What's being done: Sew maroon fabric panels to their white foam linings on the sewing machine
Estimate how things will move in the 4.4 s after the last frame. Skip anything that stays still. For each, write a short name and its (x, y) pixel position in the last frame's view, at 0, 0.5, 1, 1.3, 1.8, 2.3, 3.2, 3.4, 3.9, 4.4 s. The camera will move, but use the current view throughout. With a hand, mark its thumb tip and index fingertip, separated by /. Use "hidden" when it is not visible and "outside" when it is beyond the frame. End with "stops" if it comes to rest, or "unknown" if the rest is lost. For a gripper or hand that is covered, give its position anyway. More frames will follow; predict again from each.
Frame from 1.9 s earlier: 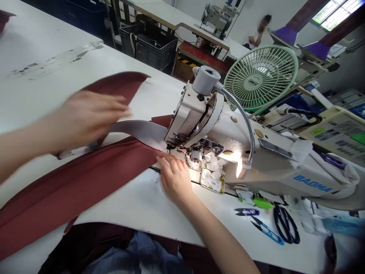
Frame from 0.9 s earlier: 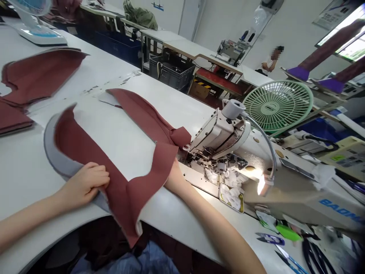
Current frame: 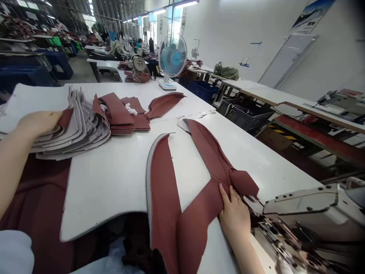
maroon sewn fabric assembly: (205, 202) (205, 207) (204, 213) (190, 250) (184, 261) (190, 250) (199, 265) (204, 273) outside outside
wide white-backed maroon panel: hidden hidden hidden (167, 219) (167, 210) (171, 211) (179, 224) (181, 228) (183, 232) (185, 232)
right hand: (229, 205)/(222, 186) (228, 209)/(219, 190) (226, 210)/(218, 192) (221, 219)/(215, 208) (219, 219)/(215, 210) (221, 220)/(219, 213) (225, 235)/(224, 229) (230, 243)/(228, 238) (233, 252)/(230, 247) (228, 256)/(226, 248)

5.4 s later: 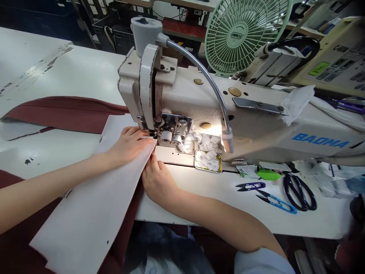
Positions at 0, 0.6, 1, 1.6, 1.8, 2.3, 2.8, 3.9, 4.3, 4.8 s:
maroon sewn fabric assembly: (74, 116) (77, 109) (81, 103) (87, 100) (91, 99) (96, 101) (78, 101) (78, 98) (80, 99) (81, 98)
wide white-backed maroon panel: (100, 194) (110, 181) (113, 169) (116, 160) (116, 156) (119, 158) (118, 157) (117, 156) (118, 156) (119, 151)
small white and green label: hidden hidden hidden hidden hidden (249, 176) (156, 162) (150, 142) (151, 144) (153, 141)
left hand: (145, 143)/(152, 144) (136, 161)/(148, 165) (142, 153)/(152, 155) (143, 149)/(152, 153) (142, 149)/(151, 153) (143, 151)/(152, 153) (142, 151)/(150, 149) (141, 146)/(150, 147) (142, 146)/(150, 148) (146, 144)/(150, 145)
right hand: (145, 173)/(145, 162) (133, 206)/(133, 192) (139, 188)/(139, 182) (179, 174)/(175, 166) (220, 171)/(217, 167) (250, 177)/(246, 177) (162, 164)/(163, 168) (153, 156)/(150, 151) (154, 157)/(150, 150) (155, 156)/(152, 147)

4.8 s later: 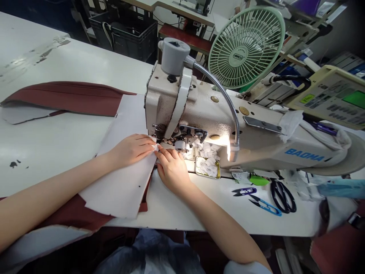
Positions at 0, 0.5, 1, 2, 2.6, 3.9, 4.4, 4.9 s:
maroon sewn fabric assembly: (88, 100) (89, 96) (93, 96) (84, 135) (80, 131) hidden hidden (98, 128)
wide white-backed maroon panel: (123, 156) (129, 142) (130, 135) (135, 106) (133, 98) hidden hidden (101, 102)
left hand: (150, 150)/(154, 151) (138, 179)/(155, 161) (138, 178)/(150, 172) (151, 147)/(155, 150) (154, 141)/(154, 143) unknown
right hand: (159, 162)/(155, 153) (156, 180)/(153, 172) (150, 184)/(148, 181) (159, 160)/(155, 152) (161, 157)/(157, 153) (163, 174)/(152, 164) (137, 232)/(130, 229) (176, 228)/(175, 211)

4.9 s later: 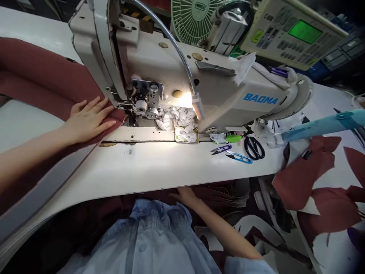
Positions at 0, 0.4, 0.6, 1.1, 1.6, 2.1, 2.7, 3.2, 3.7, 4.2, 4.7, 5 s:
maroon sewn fabric assembly: (57, 107) (47, 131) (47, 131) (16, 127) (54, 149) (60, 157) (75, 149) (77, 150) (82, 148) (80, 144) (89, 143) (95, 145)
wide white-backed maroon panel: (48, 75) (45, 91) (45, 91) (27, 86) outside outside outside (4, 60) (11, 62) (13, 59) (16, 59) (22, 58)
curved notched white-backed maroon panel: hidden (149, 208) (127, 252) outside outside outside (4, 119) (11, 121) (22, 124) (23, 121) (25, 121) (26, 120)
left hand: (112, 120)/(112, 108) (128, 223)/(152, 181) (137, 236)/(158, 182) unknown
right hand: (171, 192)/(168, 180) (161, 216)/(154, 212) (139, 237)/(133, 230) (110, 146)/(99, 128) (101, 152)/(87, 141) (111, 150)/(98, 146) (114, 153)/(100, 149) (119, 150)/(105, 146) (120, 149)/(107, 144) (120, 153)/(113, 143) (126, 148)/(118, 138) (127, 146)/(119, 136)

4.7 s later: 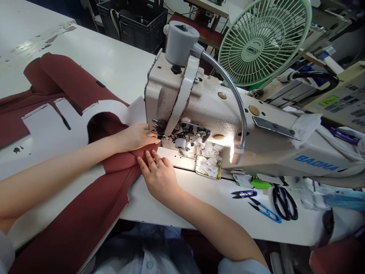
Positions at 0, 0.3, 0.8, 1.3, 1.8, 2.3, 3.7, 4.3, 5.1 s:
maroon sewn fabric assembly: (117, 166) (120, 169) (122, 161) (119, 176) (119, 174) (121, 172) (115, 173) (116, 170) (118, 170)
wide white-backed maroon panel: (88, 90) (91, 89) (94, 86) (95, 88) (100, 93) (97, 97) (88, 91) stops
curved notched white-backed maroon panel: (71, 129) (73, 130) (75, 131) (68, 143) (70, 139) (66, 139) (50, 140) stops
small white fabric loop: hidden hidden hidden hidden hidden (208, 167) (157, 142) (156, 144) (153, 148)
left hand: (154, 140)/(156, 142) (156, 141)/(153, 146) (155, 137)/(155, 141) (157, 142)/(153, 147) (149, 141)/(153, 144) (143, 137)/(152, 141) (157, 145)/(149, 154) (156, 145)/(152, 149) (154, 147)/(151, 151)
right hand: (145, 170)/(140, 157) (146, 167)/(141, 155) (147, 167)/(143, 156) (150, 163)/(147, 152) (181, 171)/(176, 162) (210, 167)/(208, 167) (165, 149)/(163, 149) (163, 150)/(159, 142) (154, 148)/(158, 152)

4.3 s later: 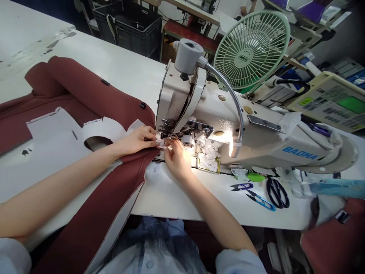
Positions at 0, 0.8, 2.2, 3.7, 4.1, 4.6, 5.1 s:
maroon sewn fabric assembly: (127, 167) (128, 168) (124, 172) (124, 184) (127, 180) (126, 180) (130, 180)
curved notched white-backed maroon panel: (70, 140) (70, 141) (69, 144) (76, 152) (78, 153) (88, 154) (92, 150)
left hand: (162, 143)/(158, 148) (161, 146)/(157, 150) (158, 138)/(156, 141) (159, 145)/(155, 151) (158, 145)/(155, 151) (157, 144)/(156, 148) (154, 145)/(157, 148)
right hand: (168, 148)/(163, 142) (161, 147)/(164, 151) (166, 144)/(164, 146) (159, 156)/(154, 154) (158, 158)/(154, 152) (155, 161)/(150, 158) (157, 171)/(155, 175)

